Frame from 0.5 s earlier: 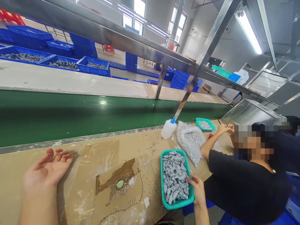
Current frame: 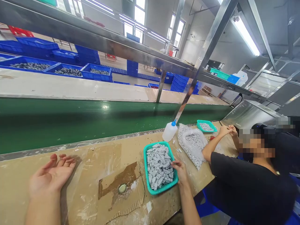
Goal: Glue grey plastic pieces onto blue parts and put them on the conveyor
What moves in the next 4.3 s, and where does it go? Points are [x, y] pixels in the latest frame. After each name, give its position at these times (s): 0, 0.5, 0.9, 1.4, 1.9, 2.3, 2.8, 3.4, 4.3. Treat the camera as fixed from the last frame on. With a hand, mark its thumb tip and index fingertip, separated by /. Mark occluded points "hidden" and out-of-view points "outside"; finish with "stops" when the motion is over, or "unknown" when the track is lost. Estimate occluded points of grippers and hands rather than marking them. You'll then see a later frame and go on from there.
green basket of large grey pieces: [160, 166] [160, 161] [160, 162] [163, 159] stops
stained cardboard piece with glue cap: [121, 190] [121, 190] [121, 190] [121, 190] [121, 190] [121, 190] [121, 190] [122, 192] [127, 179]
right hand: [171, 164]/[172, 164] [170, 159]/[172, 156] [170, 158]/[170, 153] [172, 156]/[174, 152] [173, 155]/[173, 151] [173, 154]/[172, 150] [161, 154]/[161, 153] stops

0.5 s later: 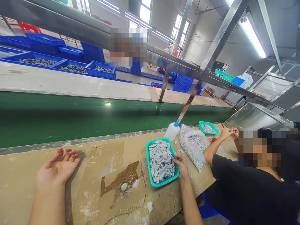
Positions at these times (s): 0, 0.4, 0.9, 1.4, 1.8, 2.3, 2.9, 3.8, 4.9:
stained cardboard piece with glue cap: [123, 188] [123, 188] [123, 188] [123, 188] [123, 188] [123, 188] [124, 190] [130, 178] [126, 178]
left hand: [67, 156]/[60, 153] [67, 158]/[62, 153] [66, 158]/[62, 152] [65, 158]/[61, 153] [67, 157]/[63, 153] [98, 150]/[98, 150] [116, 224]/[109, 192] [114, 208]/[121, 201] [87, 152]/[89, 151]
right hand: [172, 159]/[174, 156] [172, 158]/[172, 153] [174, 156]/[176, 152] [174, 156]/[175, 151] [175, 155]/[175, 150] [163, 154]/[163, 153] [165, 153]/[164, 153] [165, 155]/[164, 152] [130, 172]/[129, 165]

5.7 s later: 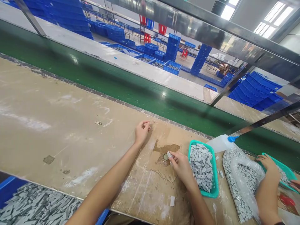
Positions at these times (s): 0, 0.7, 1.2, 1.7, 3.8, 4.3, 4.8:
white glue bottle with blue nozzle: [220, 143] [220, 143] [220, 143] [220, 143] [262, 134] [191, 140] [136, 145]
small grey plastic piece: [169, 154] [169, 155] [168, 156] [181, 148] hidden hidden hidden
left hand: [150, 123]/[150, 123] [150, 123]/[150, 123] [150, 123]/[150, 123] [150, 123]/[151, 123] [284, 157]/[268, 131] unknown
right hand: [171, 158]/[168, 153] [170, 157]/[167, 154] [169, 158]/[166, 155] [182, 151]/[179, 148] [257, 142]/[243, 143] [271, 190]/[263, 180] [196, 150]/[195, 149]

